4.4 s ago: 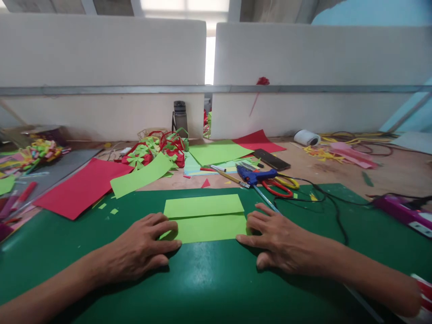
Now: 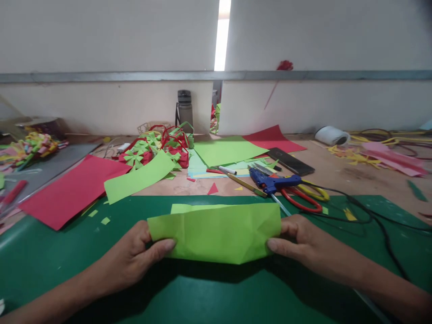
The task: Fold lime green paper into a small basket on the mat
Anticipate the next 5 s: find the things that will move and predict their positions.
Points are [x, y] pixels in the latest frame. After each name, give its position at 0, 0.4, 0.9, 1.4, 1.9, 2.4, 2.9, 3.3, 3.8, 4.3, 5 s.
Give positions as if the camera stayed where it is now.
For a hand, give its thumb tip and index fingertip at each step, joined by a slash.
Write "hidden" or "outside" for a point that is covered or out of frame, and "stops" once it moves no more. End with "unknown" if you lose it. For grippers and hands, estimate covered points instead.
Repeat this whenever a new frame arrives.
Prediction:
creased lime green paper sheet: [216, 234] [219, 256] [215, 232] [220, 236] [216, 241] [218, 247] [222, 253] stops
left hand: [172, 244]/[174, 249] [178, 280]/[184, 270] [174, 244]/[174, 255] [178, 241]/[187, 213] [171, 234]/[163, 197] [235, 311]/[228, 241] [238, 300]/[231, 237] [233, 292]/[230, 233] [238, 297]/[229, 237] [236, 301]/[228, 241] [234, 299]/[229, 240]
right hand: [263, 244]/[266, 260] [274, 271]/[271, 274] [260, 238]/[258, 254] [256, 244]/[235, 218] [253, 246]/[237, 227] [253, 247]/[244, 238] [241, 227]/[251, 232] [239, 225]/[253, 235] [239, 226]/[247, 235] [243, 230]/[257, 237] [238, 224]/[249, 231]

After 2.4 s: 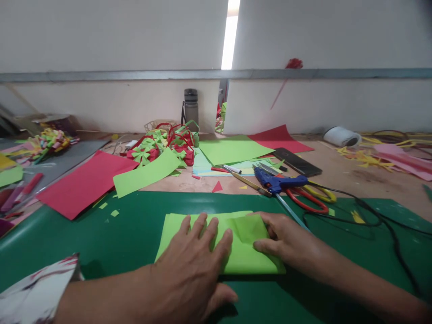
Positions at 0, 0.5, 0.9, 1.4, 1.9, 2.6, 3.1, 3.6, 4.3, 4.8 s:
creased lime green paper sheet: [221, 243] [226, 249] [226, 249] [226, 250] [225, 251] [224, 250] [223, 249] [222, 247] [227, 243] [227, 244]
left hand: [237, 304]/[232, 237] [240, 294]/[234, 234] [236, 286]/[234, 230] [241, 290]/[233, 234] [239, 295]/[232, 237] [237, 292]/[233, 236] [232, 288]/[229, 236] [229, 284]/[227, 233] [229, 275]/[229, 232] [232, 278]/[229, 232]
right hand: [257, 245]/[247, 236] [245, 224]/[254, 230] [243, 223]/[257, 233] [243, 224]/[251, 233] [247, 228]/[261, 236] [242, 222]/[253, 229] [242, 222]/[257, 230] [242, 220]/[256, 230] [245, 221]/[261, 231] [245, 222]/[256, 233]

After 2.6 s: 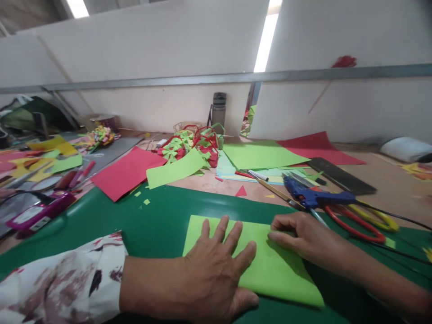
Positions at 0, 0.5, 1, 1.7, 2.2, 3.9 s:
left hand: [262, 304]/[259, 246] [257, 298]/[253, 244] [253, 294]/[252, 241] [251, 284]/[253, 241] [256, 289]/[253, 241] [256, 275]/[245, 229]
right hand: [268, 233]/[281, 243] [269, 233]/[286, 246] [269, 231]/[284, 244] [271, 233]/[289, 247] [271, 234]/[284, 249] [270, 232]/[282, 234]

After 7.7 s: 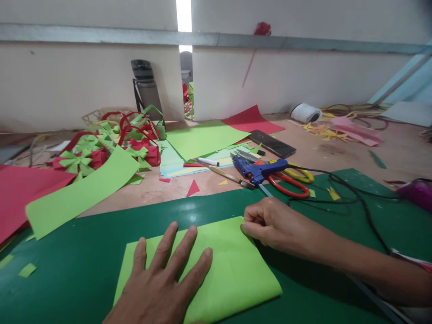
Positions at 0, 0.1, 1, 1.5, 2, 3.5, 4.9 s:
right hand: [246, 226]/[261, 236] [246, 225]/[261, 234] [241, 219]/[260, 231] [241, 219]/[256, 233] [242, 219]/[253, 232] [244, 230]/[256, 238] [242, 222]/[257, 235]

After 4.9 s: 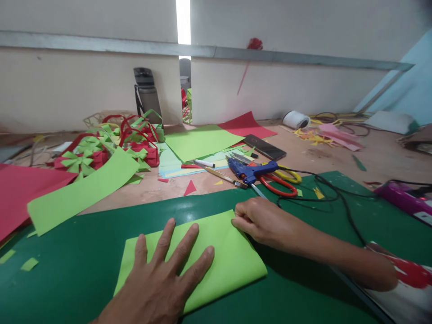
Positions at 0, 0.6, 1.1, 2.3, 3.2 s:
left hand: outside/[213, 252] outside/[213, 253] outside/[214, 256] [201, 315]/[212, 252] outside/[212, 257]

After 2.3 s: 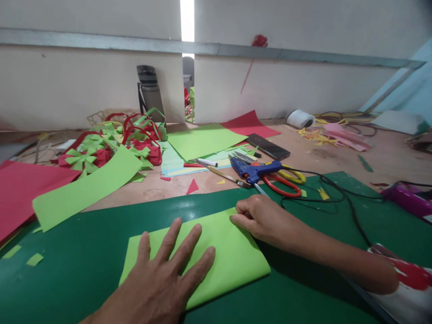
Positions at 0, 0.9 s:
left hand: [203, 315]/[215, 252] outside/[214, 256]

